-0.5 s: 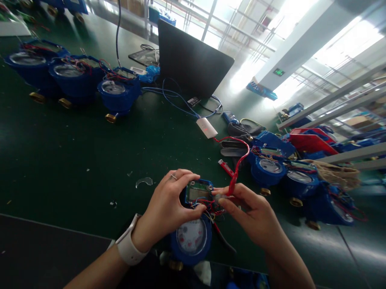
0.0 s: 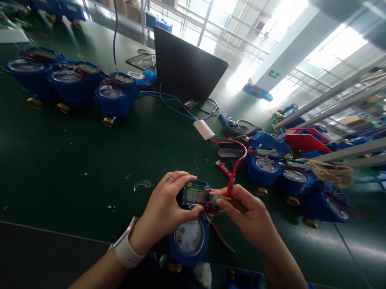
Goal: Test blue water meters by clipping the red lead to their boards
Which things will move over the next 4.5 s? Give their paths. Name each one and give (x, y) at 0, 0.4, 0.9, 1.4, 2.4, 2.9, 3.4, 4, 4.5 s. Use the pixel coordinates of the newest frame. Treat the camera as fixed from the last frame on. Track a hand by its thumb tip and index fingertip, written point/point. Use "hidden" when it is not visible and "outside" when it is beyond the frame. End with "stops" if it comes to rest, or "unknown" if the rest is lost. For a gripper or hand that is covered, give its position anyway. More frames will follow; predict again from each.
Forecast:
red test lead with connector: (233, 175) (233, 174) (235, 172) (233, 172) (232, 173) (232, 173) (233, 175) (238, 171) (274, 180)
left hand: (198, 203)/(197, 180) (197, 204)/(197, 181) (196, 203)/(196, 180) (196, 204)/(196, 181) (196, 204)/(196, 181) (196, 204)/(197, 181) (196, 204)/(196, 180) (194, 204)/(196, 180) (205, 204)/(210, 199)
right hand: (216, 201)/(215, 197) (216, 200)/(214, 197) (221, 196)/(218, 194) (217, 198)/(215, 194) (217, 199)/(215, 197) (216, 201)/(213, 197) (217, 201)/(214, 197) (225, 194)/(221, 193) (256, 201)/(250, 194)

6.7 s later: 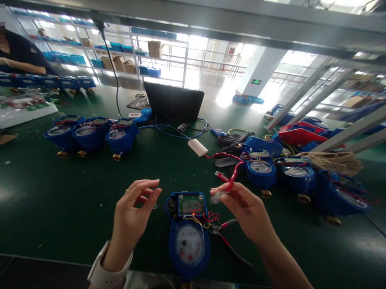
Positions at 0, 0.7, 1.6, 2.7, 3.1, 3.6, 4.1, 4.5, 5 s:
red test lead with connector: (233, 177) (223, 181) stops
left hand: (159, 191)/(159, 193) (177, 206)/(178, 189) (181, 208)/(185, 196) stops
right hand: (220, 194)/(216, 191) (212, 206)/(208, 205) (213, 210)/(210, 207) (215, 210)/(211, 206) (214, 210)/(210, 206) (213, 209)/(209, 206) stops

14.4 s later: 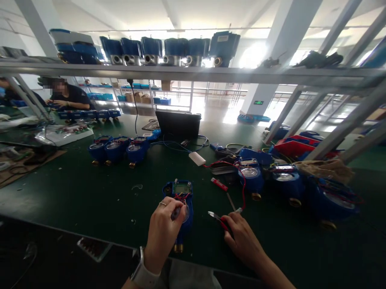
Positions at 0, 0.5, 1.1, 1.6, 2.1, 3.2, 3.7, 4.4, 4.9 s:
blue water meter: (182, 206) (180, 202) (181, 202) (180, 201) (180, 199) (182, 211) (188, 218) stops
red test lead with connector: (245, 185) (245, 185) (245, 185) (245, 185) (245, 185) (242, 182) (216, 172) (206, 174) (206, 176)
red-handled pliers: (221, 221) (209, 195) (200, 211) (198, 213) (203, 215) (200, 189) stops
left hand: (184, 205)/(184, 210) (179, 214)/(182, 220) (182, 214)/(186, 217) (181, 212)/(183, 205) (181, 212)/(183, 203) (180, 192)/(179, 184) (184, 202)/(182, 190) stops
right hand: (225, 231)/(220, 220) (211, 208)/(204, 209) (212, 226)/(204, 224) (209, 227)/(202, 224) (214, 227)/(212, 229) (237, 205)/(239, 208) (210, 191)/(208, 189) (203, 196)/(200, 195) (203, 199)/(200, 197)

